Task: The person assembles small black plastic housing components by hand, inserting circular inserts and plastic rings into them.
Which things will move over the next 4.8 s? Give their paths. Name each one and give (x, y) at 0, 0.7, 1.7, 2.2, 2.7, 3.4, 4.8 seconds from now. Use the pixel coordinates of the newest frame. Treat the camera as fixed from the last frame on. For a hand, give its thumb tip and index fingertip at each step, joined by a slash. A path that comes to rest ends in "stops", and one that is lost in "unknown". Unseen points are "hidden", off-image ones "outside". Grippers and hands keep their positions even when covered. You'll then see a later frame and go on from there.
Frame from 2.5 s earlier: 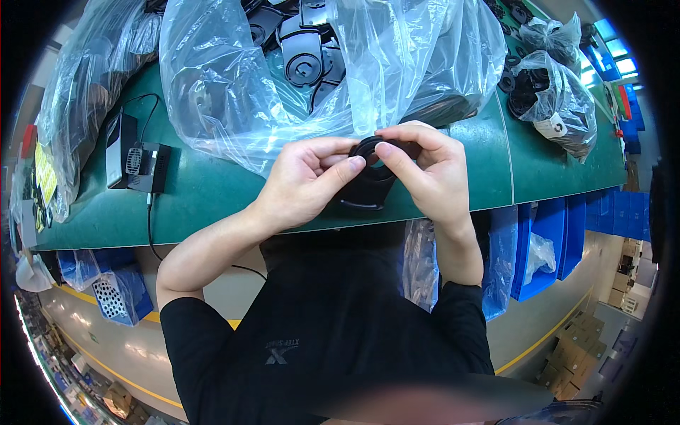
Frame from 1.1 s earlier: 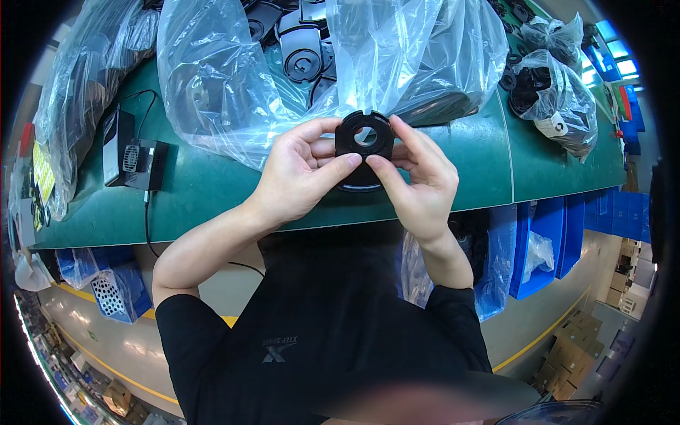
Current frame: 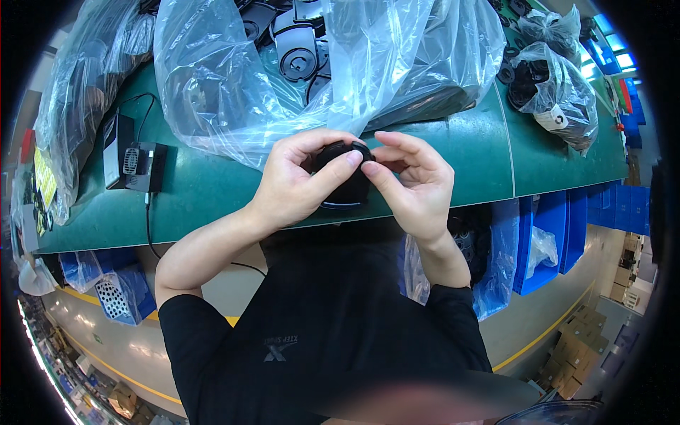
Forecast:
black plastic housing: (341, 176) (331, 187) (366, 160) (368, 158) (364, 151) (371, 176) hidden
left hand: (354, 156)/(359, 143) (343, 159)/(344, 152) (356, 154)/(366, 146) (359, 156)/(368, 145) (351, 146)/(363, 137) (354, 151)/(370, 160) (297, 140)/(310, 106)
right hand: (370, 164)/(378, 135) (356, 164)/(357, 137) (369, 152)/(379, 115) (371, 151)/(379, 117) (383, 147)/(378, 124) (392, 151)/(381, 140) (442, 248)/(454, 247)

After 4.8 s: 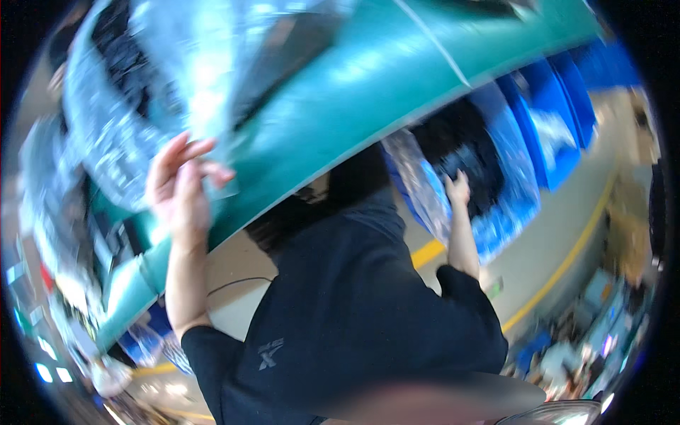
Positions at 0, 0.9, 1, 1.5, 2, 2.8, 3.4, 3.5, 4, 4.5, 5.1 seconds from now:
black plastic housing: hidden (170, 80) (168, 82) (162, 81) (292, 194) (230, 151) (231, 139) (230, 142) (235, 136) (231, 144) (233, 145)
black circular insert: hidden hidden hidden hidden hidden hidden outside outside (253, 122) (239, 117) (239, 121)
left hand: (186, 164)/(183, 131) (197, 94)/(183, 86) (192, 96)/(182, 94) (146, 99)/(138, 90) (258, 176)/(259, 182) (215, 133)/(213, 113) (212, 132)/(212, 109) (210, 135)/(212, 112) (219, 131)/(225, 103) (229, 135)/(232, 109) (229, 139)/(231, 108)
right hand: (447, 175)/(460, 169) (440, 155)/(442, 151) (436, 157)/(437, 150) (422, 175)/(415, 159) (319, 178)/(290, 139) outside outside outside (251, 115)/(279, 107) (240, 119)/(277, 101) (247, 111)/(241, 91)

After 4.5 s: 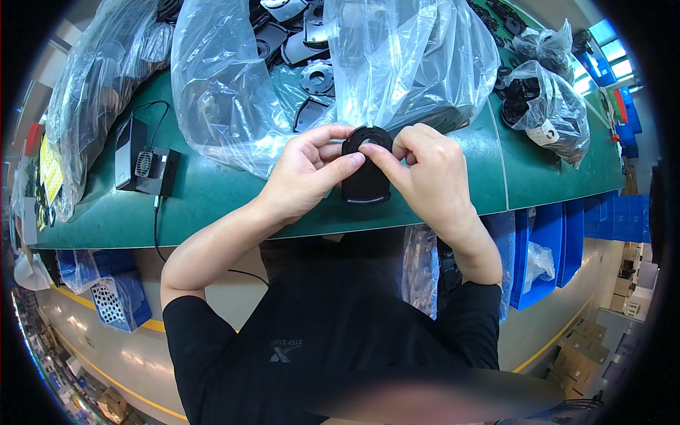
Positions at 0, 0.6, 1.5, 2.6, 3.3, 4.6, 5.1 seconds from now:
black plastic housing: (365, 167) (367, 168) (360, 156) (225, 62) (196, 58) (247, 68) (258, 73)
black circular insert: (371, 147) (369, 150) (360, 138) (214, 51) (179, 51) (236, 55) (250, 58)
large clear plastic bag of housings: (327, 74) (327, 74) (327, 74) (316, 59) (315, 59) (320, 75) (320, 75)
left hand: (360, 157)/(362, 135) (359, 160)/(364, 134) (350, 141)/(363, 127) (206, 56)/(212, 45) (167, 60)/(172, 46) (223, 58)/(230, 44) (235, 60)/(242, 46)
right hand: (374, 150)/(406, 156) (385, 148)/(381, 128) (384, 133)/(382, 115) (375, 80)/(387, 81) (372, 63)/(376, 64) (344, 67)/(341, 59) (343, 58)/(341, 45)

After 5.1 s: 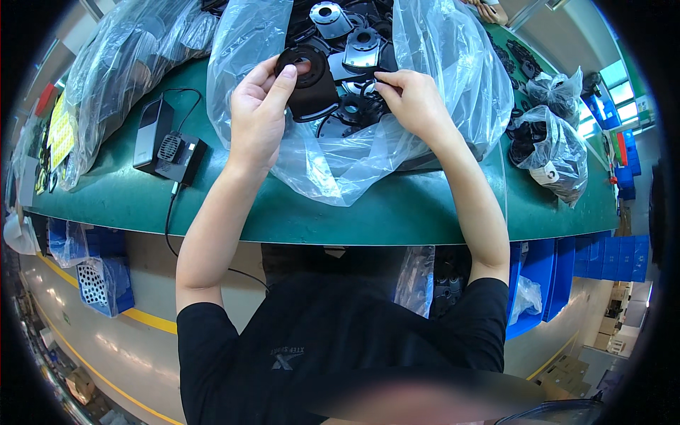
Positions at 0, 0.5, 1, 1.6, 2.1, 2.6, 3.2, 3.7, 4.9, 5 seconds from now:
black plastic housing: (308, 83) (311, 85) (314, 89) (336, 133) (338, 132) (339, 129) (340, 126) (348, 125) (339, 119) (343, 123)
black circular insert: (303, 67) (305, 68) (310, 72) (339, 117) (342, 116) (342, 114) (342, 111) (346, 109) (335, 102) (339, 104)
black C-shaped plastic ring: (361, 91) (354, 100) (356, 92) (358, 95) (359, 98) (360, 83) (362, 82) (368, 88) (436, 190) (428, 200)
left hand: (291, 66)/(296, 54) (294, 68)/(300, 56) (300, 71)/(306, 59) (337, 113)/(341, 109) (336, 114)/(343, 110) unknown
right hand: (380, 84)/(379, 71) (371, 87)/(367, 81) (370, 79)/(363, 69) (373, 90)/(363, 77) (377, 97)/(358, 88) (367, 80)/(352, 68) (377, 77)/(363, 61) (368, 75)/(354, 57) (442, 176)/(436, 151) (432, 190)/(427, 168)

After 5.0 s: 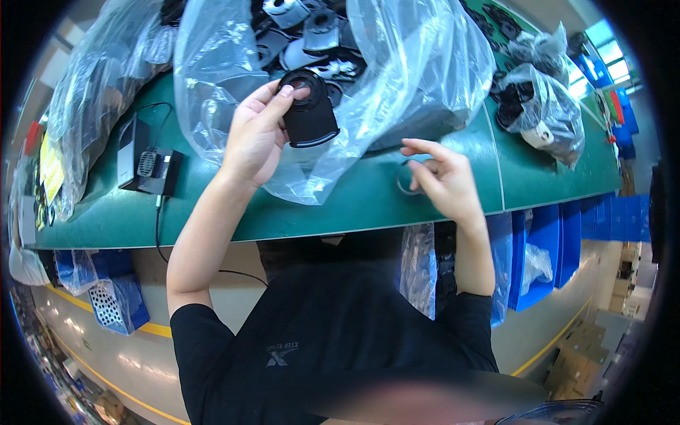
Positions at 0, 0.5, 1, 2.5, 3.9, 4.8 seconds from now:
black plastic housing: (308, 108) (336, 139) (339, 143) (357, 155) (353, 173) (348, 151)
black circular insert: (301, 90) (335, 120) (339, 124) (359, 139) hidden (352, 134)
black C-shaped plastic ring: (412, 176) (406, 182) (407, 176) (357, 136) (359, 154) (351, 132)
left hand: (288, 87)/(300, 82) (323, 111)/(335, 107) (327, 119)/(337, 111) (347, 142)/(362, 131) (343, 148)/(354, 140) (336, 136)/(348, 127)
right hand: (415, 166)/(407, 143) (410, 193)/(417, 157) (402, 189)/(416, 147) (366, 156)/(372, 111) (355, 136)/(352, 131) (356, 133)/(360, 111)

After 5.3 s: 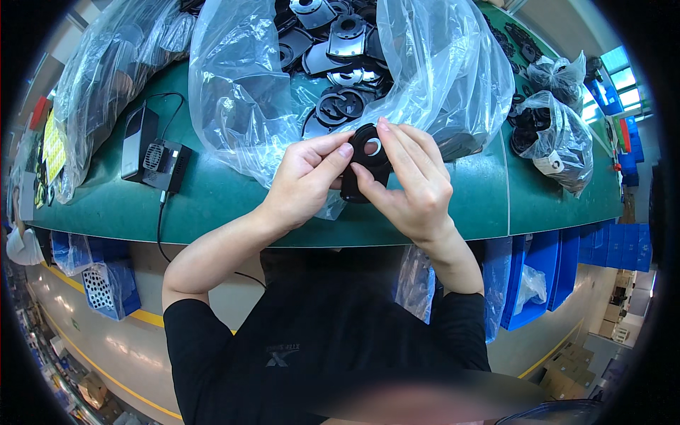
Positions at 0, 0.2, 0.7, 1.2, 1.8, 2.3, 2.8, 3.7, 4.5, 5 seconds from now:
black plastic housing: (367, 165) (368, 165) (369, 164) (366, 167) (368, 184) (368, 188) (368, 183) (366, 159) (360, 144) (366, 148)
black circular insert: (372, 148) (374, 148) (373, 147) (373, 151) hidden hidden hidden (372, 141) (359, 126) (366, 132)
black C-shaped plastic ring: (371, 146) (372, 145) (372, 145) (373, 149) (375, 167) (375, 171) (376, 167) (372, 140) (359, 126) (366, 132)
left hand: (348, 146)/(364, 131) (349, 146)/(364, 133) (349, 146)/(365, 132) (356, 153)/(366, 138) (359, 163)/(366, 155) (358, 166)/(367, 158) (363, 159)/(371, 146) (354, 131)/(360, 124) (357, 144)/(362, 124) (360, 152)/(362, 129)
right hand: (370, 163)/(384, 126) (372, 162)/(388, 128) (372, 164)/(385, 128) (378, 153)/(388, 120) (373, 158)/(371, 148) (373, 159)/(371, 151) (378, 154)/(375, 139) (382, 126)/(376, 109) (373, 141)/(373, 107) (382, 140)/(385, 115)

